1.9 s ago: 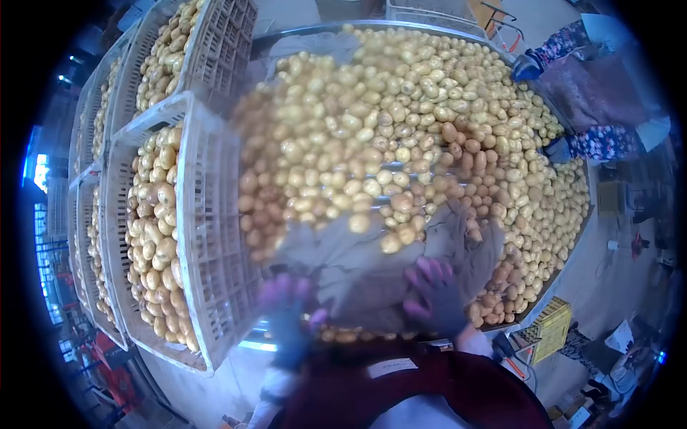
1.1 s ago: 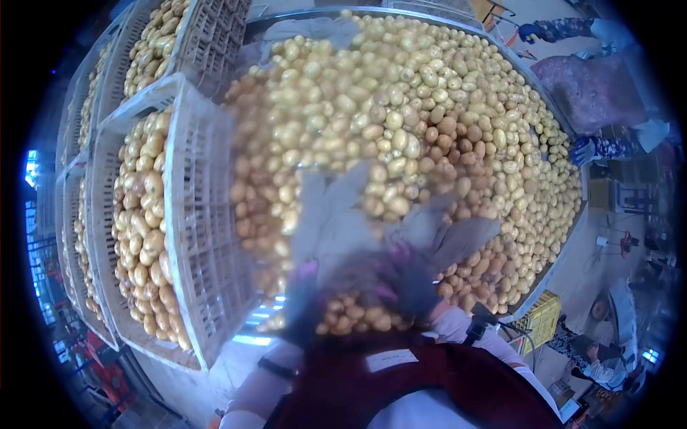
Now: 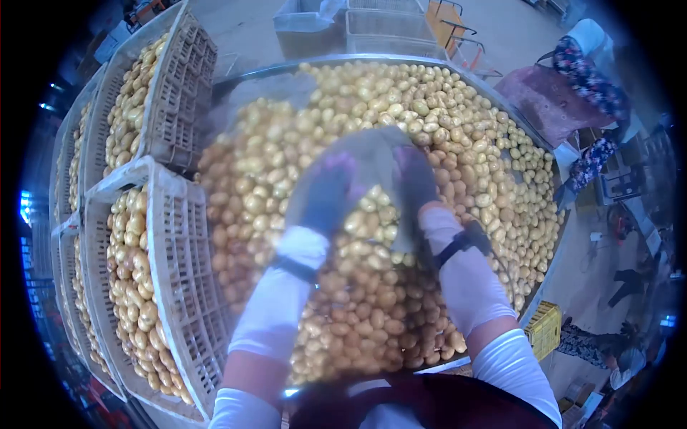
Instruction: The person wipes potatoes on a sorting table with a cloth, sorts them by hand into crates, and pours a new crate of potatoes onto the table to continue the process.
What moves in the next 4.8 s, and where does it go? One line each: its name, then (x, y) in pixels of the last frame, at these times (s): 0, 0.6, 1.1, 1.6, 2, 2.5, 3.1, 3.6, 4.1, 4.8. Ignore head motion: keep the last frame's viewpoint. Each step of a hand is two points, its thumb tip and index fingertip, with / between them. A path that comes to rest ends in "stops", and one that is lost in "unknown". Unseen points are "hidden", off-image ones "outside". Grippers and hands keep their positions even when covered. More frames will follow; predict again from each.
grey wiping cloth: (371, 159) (369, 249) (368, 211) (408, 268) (396, 317) (131, 325) (154, 337) stops
left hand: (360, 191)/(354, 161) (356, 280)/(356, 258) (358, 241)/(351, 220) (298, 317)/(294, 296) (397, 415)/(385, 367) (90, 384)/(77, 375) (353, 333)/(358, 311) (354, 324)/(349, 294) (299, 295)/(300, 285) (423, 371)/(429, 344)
right hand: (400, 157)/(402, 150) (398, 263)/(397, 255) (393, 216)/(395, 198) (538, 327)/(545, 319) unknown

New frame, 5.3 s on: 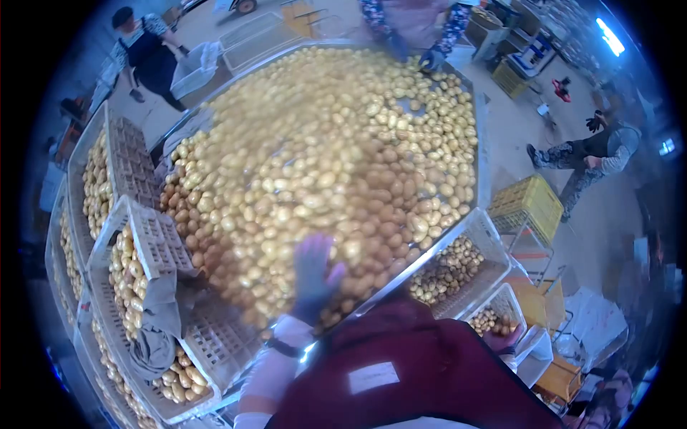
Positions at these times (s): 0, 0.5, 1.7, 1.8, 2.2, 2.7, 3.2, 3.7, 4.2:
handful of small potatoes: hidden hidden hidden hidden hidden (354, 251) (514, 310) hidden hidden
left hand: (343, 267)/(331, 240) (319, 250)/(315, 235) (295, 202)/(294, 200) (293, 200)/(292, 200) (290, 205)/(288, 201) (366, 243)/(358, 219) (399, 270)/(401, 241) (355, 247)/(351, 227) (324, 239)/(316, 219)
right hand: (520, 318)/(514, 319) (367, 208)/(364, 184) (312, 214)/(312, 203) (307, 220)/(308, 206) (319, 240)/(320, 227) (368, 225)/(343, 230) (532, 304)/(521, 294) (434, 173)/(441, 157) (435, 145)/(425, 138)

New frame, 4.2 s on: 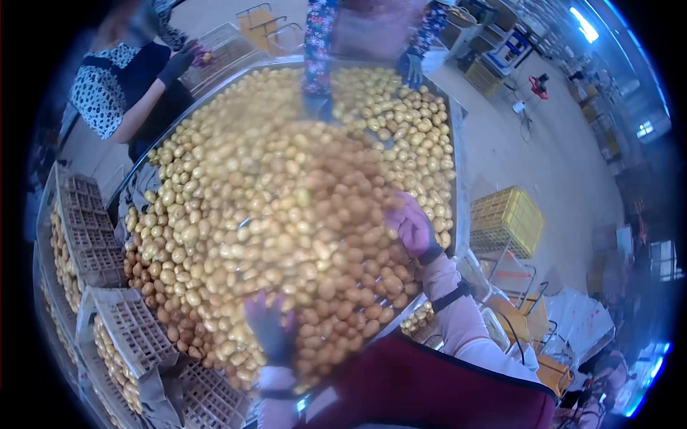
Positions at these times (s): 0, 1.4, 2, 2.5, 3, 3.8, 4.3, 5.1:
left hand: (291, 315)/(280, 297) (349, 312)/(344, 291) (314, 308)/(298, 297) (315, 309)/(298, 297) (320, 324)/(307, 309) (319, 324)/(306, 306) (324, 317)/(307, 297) (323, 312)/(308, 292)
right hand: (407, 207)/(395, 194) (474, 296)/(478, 291) (412, 201)/(419, 190) (389, 249)/(394, 237) (408, 268)/(392, 256) (463, 299)/(467, 288) (373, 220)/(378, 197) (368, 183)/(372, 164)

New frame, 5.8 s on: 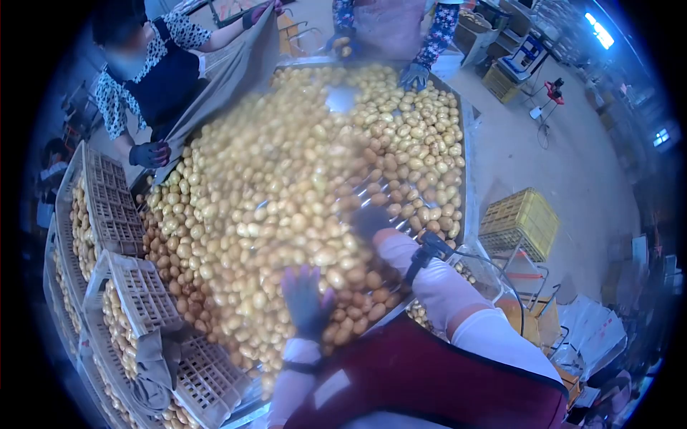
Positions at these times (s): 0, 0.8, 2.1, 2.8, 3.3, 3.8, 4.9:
small yellow potato: hidden hidden hidden hidden hidden (464, 292) (403, 308)
right hand: (353, 226)/(359, 223) (410, 206)/(409, 199) (373, 260)/(375, 237) (471, 295)/(470, 292) (434, 292)/(440, 292) (454, 289)/(468, 281) (501, 356)/(495, 346)

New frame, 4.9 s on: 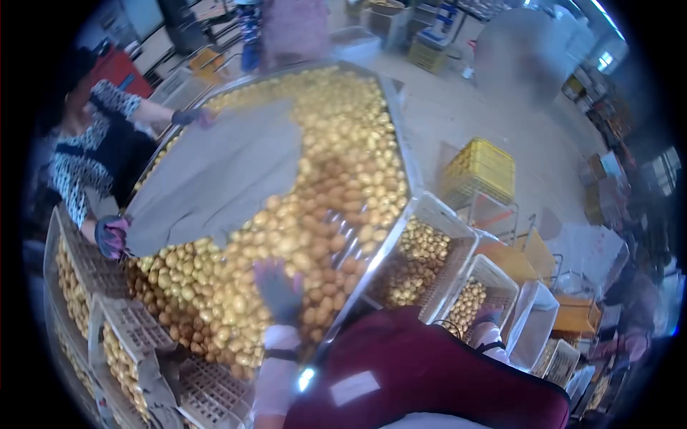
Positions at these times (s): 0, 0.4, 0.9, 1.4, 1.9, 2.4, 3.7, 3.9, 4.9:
small yellow potato: (364, 263) (319, 275) (251, 334) (261, 323) (264, 319) (264, 313) (396, 258) hidden hidden
left hand: (298, 275)/(281, 259) (311, 288)/(285, 264) (261, 333)/(245, 318) (259, 332)/(247, 314) (272, 326)/(258, 307) (260, 321)/(250, 308) (362, 259)/(361, 247) (324, 271)/(325, 266) (285, 275)/(268, 256)
right hand: (499, 297)/(489, 290) (322, 254)/(319, 271) (243, 326)/(241, 332) (265, 315)/(261, 319) (261, 310)/(265, 340) (261, 301)/(265, 326) (382, 255)/(385, 231) (474, 223)/(478, 222) (293, 146)/(293, 125)

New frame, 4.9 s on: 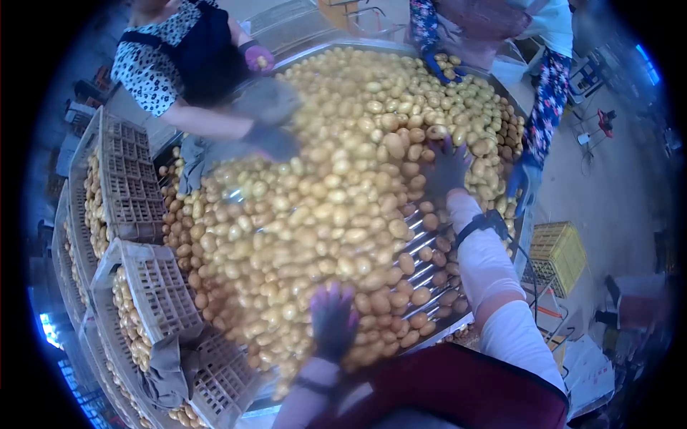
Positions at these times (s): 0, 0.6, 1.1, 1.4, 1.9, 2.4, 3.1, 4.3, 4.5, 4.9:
grey wiping cloth: (165, 372) (165, 372) (165, 372) (165, 372) (165, 372) (165, 372) (165, 372) (396, 380) (345, 387) (338, 414)
handful of small potatoes: hidden hidden (349, 312) (333, 312) (335, 303) (421, 323) hidden hidden hidden hidden
left hand: (356, 312)/(349, 288) (358, 314)/(349, 291) (345, 298)/(366, 287) (327, 292)/(342, 288) (320, 284)/(343, 278) (423, 346)/(419, 317) outside/(144, 422) unknown
right hand: (424, 163)/(434, 140) (329, 251)/(332, 238) (360, 310)/(355, 288) (430, 198)/(436, 186) (423, 217)/(432, 197) (427, 298)/(410, 295) (509, 261)/(516, 247) (464, 323)/(473, 292) (447, 339)/(455, 316) (513, 313)/(511, 304)

